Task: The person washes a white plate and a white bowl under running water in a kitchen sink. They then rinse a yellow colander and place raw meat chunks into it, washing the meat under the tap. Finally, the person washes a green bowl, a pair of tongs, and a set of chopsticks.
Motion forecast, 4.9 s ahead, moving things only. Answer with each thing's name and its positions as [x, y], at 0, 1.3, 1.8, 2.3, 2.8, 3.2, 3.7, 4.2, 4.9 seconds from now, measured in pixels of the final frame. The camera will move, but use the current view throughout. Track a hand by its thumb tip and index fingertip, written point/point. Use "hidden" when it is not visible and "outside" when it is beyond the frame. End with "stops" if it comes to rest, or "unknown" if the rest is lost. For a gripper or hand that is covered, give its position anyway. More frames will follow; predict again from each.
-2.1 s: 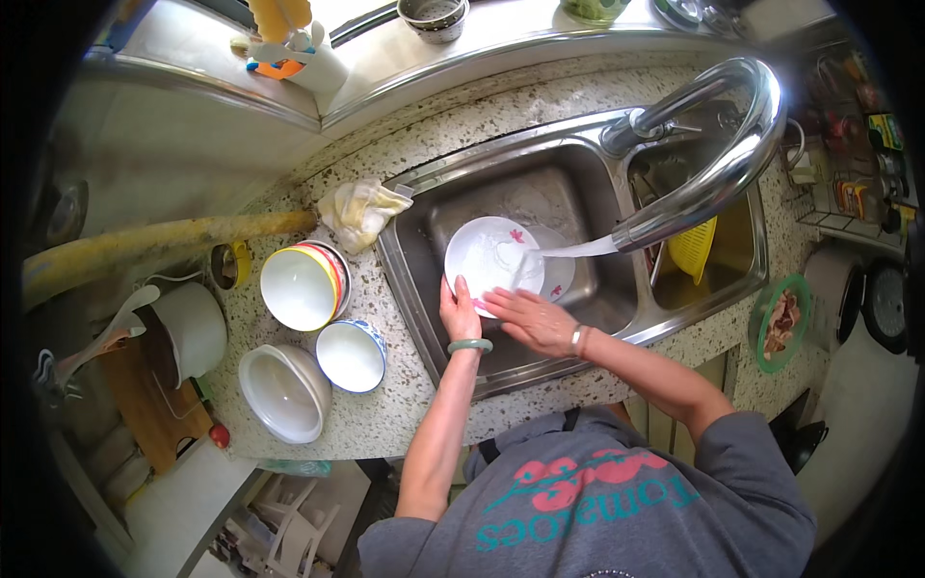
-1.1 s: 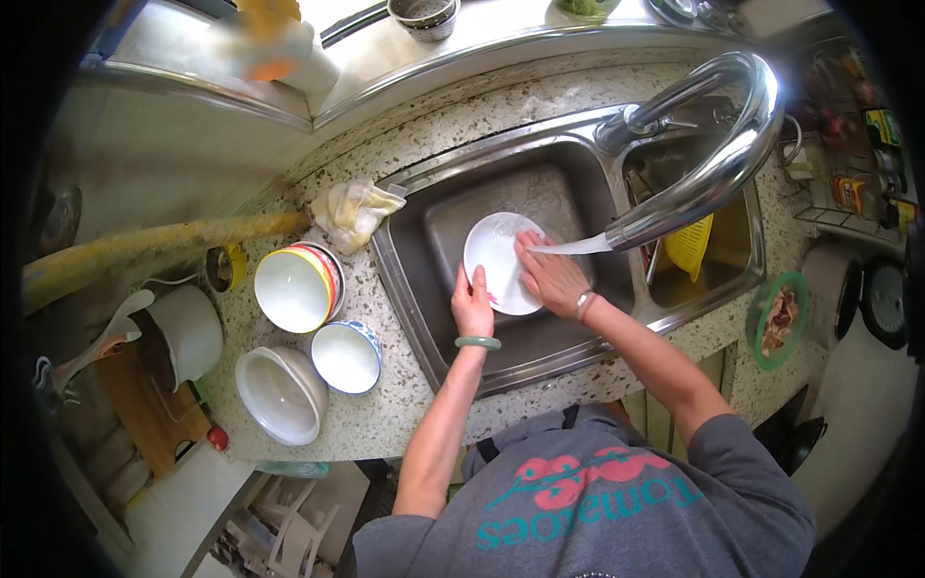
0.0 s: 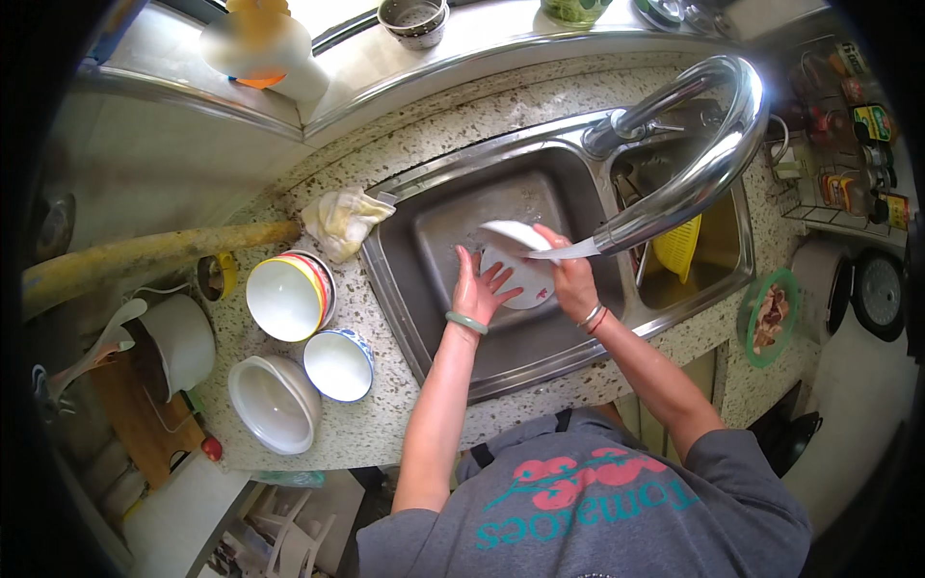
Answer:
white plate with pink flowers: [517, 238] [499, 275] [520, 259] [519, 274] [499, 269] [512, 287] [490, 271] [508, 285] [520, 249]
left hand: [460, 247]/[493, 247] [480, 259]/[468, 242] [549, 267]/[549, 248] [548, 254]/[544, 225] [548, 277]/[540, 249] [501, 221]/[516, 232] [551, 270]/[548, 249] [476, 240]/[485, 230] [504, 264]/[502, 249]
right hand: [548, 255]/[538, 233] [548, 256]/[525, 255] [565, 261]/[554, 245] [557, 268]/[547, 257] [537, 259]/[526, 248] [548, 276]/[537, 265] [539, 260]/[529, 250] [542, 270]/[534, 260] [563, 259]/[572, 236]

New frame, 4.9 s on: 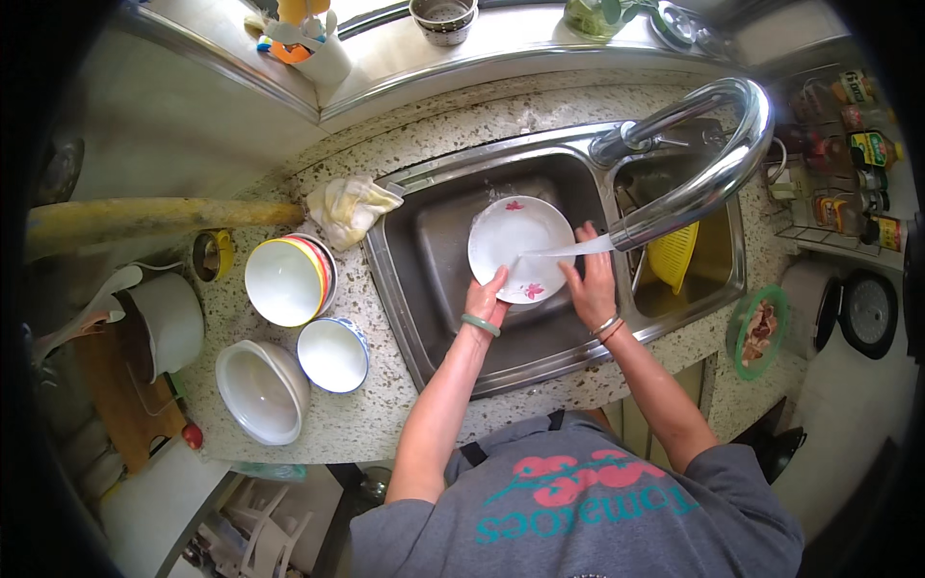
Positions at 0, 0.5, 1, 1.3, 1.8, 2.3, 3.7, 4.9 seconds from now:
white plate with pink flowers: [522, 250] [518, 288] [466, 349] [414, 411] [383, 417] stops
white plate with pink flowers: hidden [520, 262] [520, 262] [520, 262] [520, 262] [516, 270] [495, 269] [513, 252]
left hand: [502, 266]/[500, 251] [480, 262]/[466, 256] [422, 335]/[408, 308] [377, 410]/[366, 391] [349, 412]/[341, 396] [387, 416]/[394, 408] [456, 271]/[457, 262] [472, 262]/[479, 255]
right hand: [562, 263]/[572, 241] [550, 295]/[536, 297] [508, 332]/[501, 322] [457, 389]/[446, 368] [422, 404]/[432, 396] [550, 266]/[564, 256] [481, 316]/[466, 285] [552, 256]/[549, 237]

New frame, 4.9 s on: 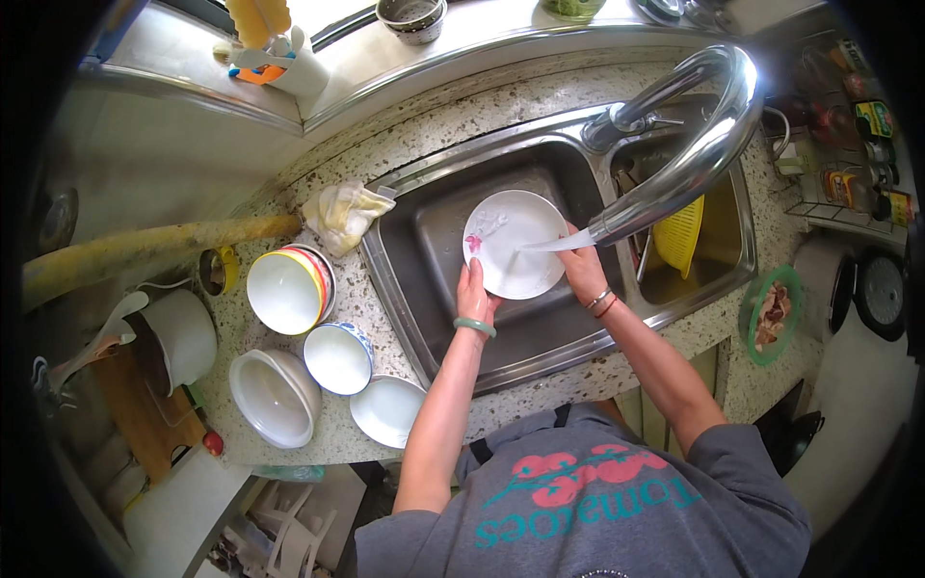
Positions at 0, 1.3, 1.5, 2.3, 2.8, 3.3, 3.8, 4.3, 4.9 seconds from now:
white plate with pink flowers: [515, 244] [513, 271] [521, 254] [499, 247] [528, 241] [507, 255] [481, 317] [417, 411] [393, 416]
left hand: [473, 257]/[481, 250] [549, 253]/[543, 230] [544, 268]/[542, 244] [458, 248]/[453, 237] [504, 255]/[501, 242] [456, 247]/[469, 249] [455, 274]/[429, 272] [382, 410]/[376, 396] [373, 410]/[357, 402]
right hand: [554, 246]/[550, 227] [556, 259]/[541, 249] [568, 249]/[550, 240] [535, 253]/[527, 246] [566, 251]/[575, 227] [546, 261]/[542, 249] [499, 332]/[502, 337] [452, 374]/[465, 370] [429, 377]/[448, 375]

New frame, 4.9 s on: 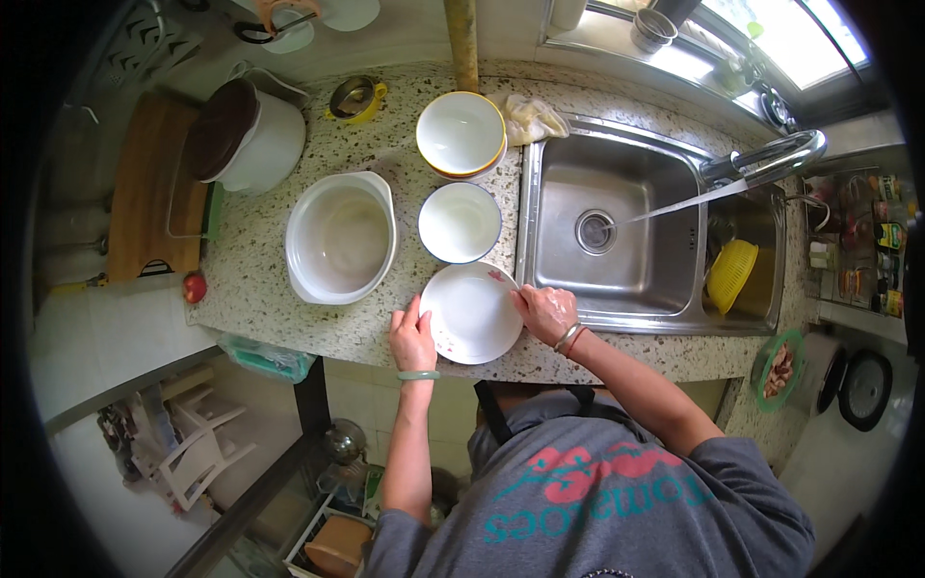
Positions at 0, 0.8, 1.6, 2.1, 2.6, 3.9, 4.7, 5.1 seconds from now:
large white ceramic pot: [341, 238] [365, 241] [628, 227] [619, 230] [617, 237] [603, 232] [632, 253] [635, 268]
left hand: [428, 312]/[416, 296] [365, 309]/[358, 290] [611, 244]/[595, 207] [604, 256]/[588, 222] [605, 263]/[593, 235] [589, 260]/[592, 249] [612, 213]/[590, 198] [597, 243]/[599, 207]
right hand: [515, 295]/[529, 303] [530, 218]/[507, 203] [664, 248]/[673, 232] [612, 189]/[585, 186] [604, 212]/[587, 200] [644, 239]/[650, 215] [676, 283]/[689, 245] [676, 297]/[676, 265]

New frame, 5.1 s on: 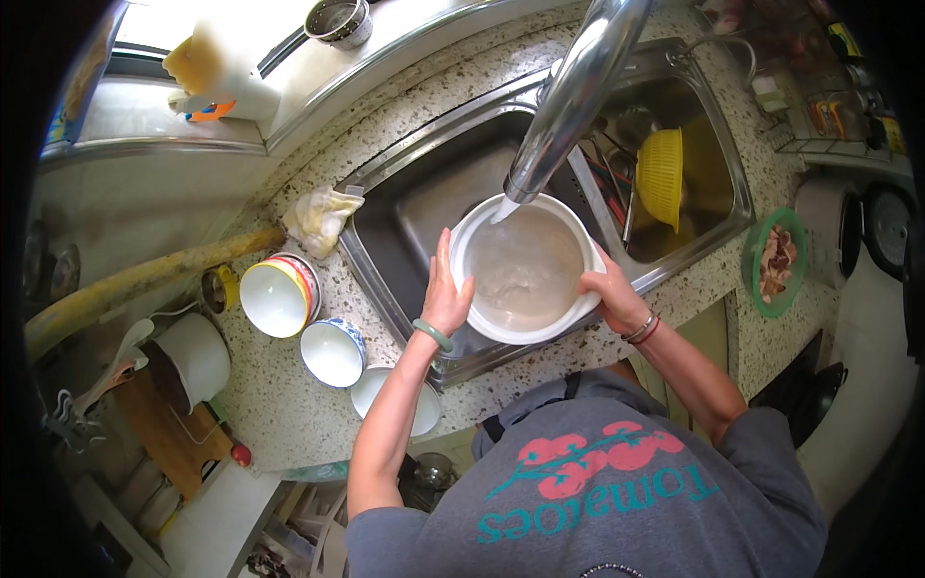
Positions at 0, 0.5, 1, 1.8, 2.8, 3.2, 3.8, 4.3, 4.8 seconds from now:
large white ceramic pot: [523, 269] [509, 268] [511, 272] [470, 278] [480, 265] [459, 261] [460, 265] [459, 254] [462, 252]
left hand: [470, 269]/[448, 234] [441, 220]/[440, 230] [448, 219]/[446, 243] [435, 324]/[401, 271] [447, 318]/[413, 272] [436, 318]/[394, 260] [430, 316]/[390, 259] [446, 316]/[391, 263] [445, 311]/[394, 263]
right hand: [580, 286]/[573, 233] [571, 276]/[558, 228] [572, 280]/[561, 225] [508, 222]/[506, 229] [416, 276]/[405, 231] [488, 282]/[478, 263] [501, 285]/[491, 270] [521, 258]/[520, 253] [506, 229]/[502, 193]

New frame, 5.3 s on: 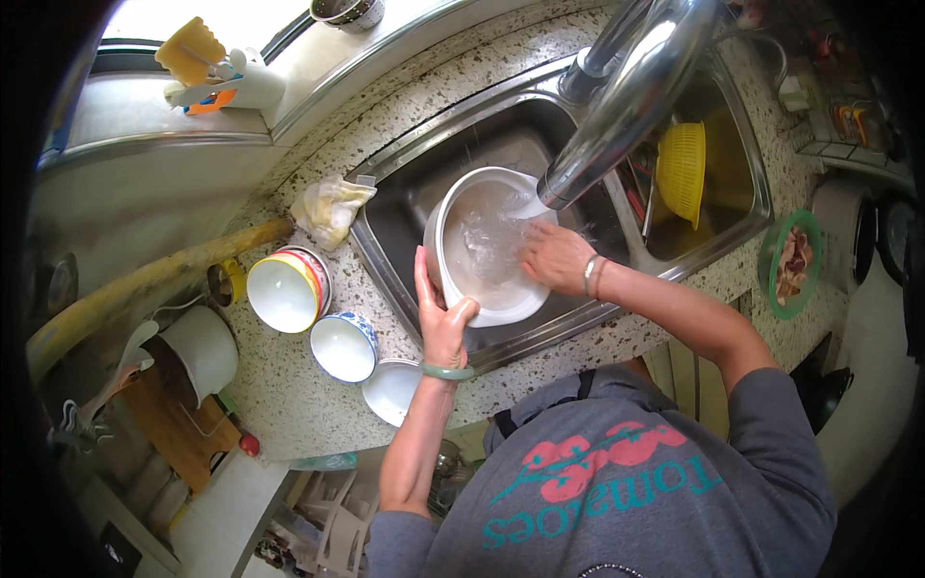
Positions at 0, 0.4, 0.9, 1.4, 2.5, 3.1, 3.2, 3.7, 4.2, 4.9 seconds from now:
large white ceramic pot: [490, 247] [473, 243] [494, 241] [506, 225] [512, 224] [533, 235] [531, 231] [528, 249] [512, 231] [494, 241]
left hand: [471, 303]/[423, 250] [450, 310]/[413, 262] [465, 306]/[446, 270] [519, 271]/[495, 213] [551, 244]/[539, 213] [454, 226]/[479, 210] [454, 238]/[466, 215] [542, 204]/[540, 180] [481, 267]/[511, 253] [483, 311]/[451, 263]
right hand: [520, 270]/[518, 259] [445, 294]/[424, 286] [422, 238]/[439, 209] [535, 189]/[508, 190] [572, 204]/[538, 203] [605, 196]/[564, 188] [602, 192]/[563, 184] [556, 203]/[533, 215] [507, 267]/[508, 255] [500, 253]/[496, 221]

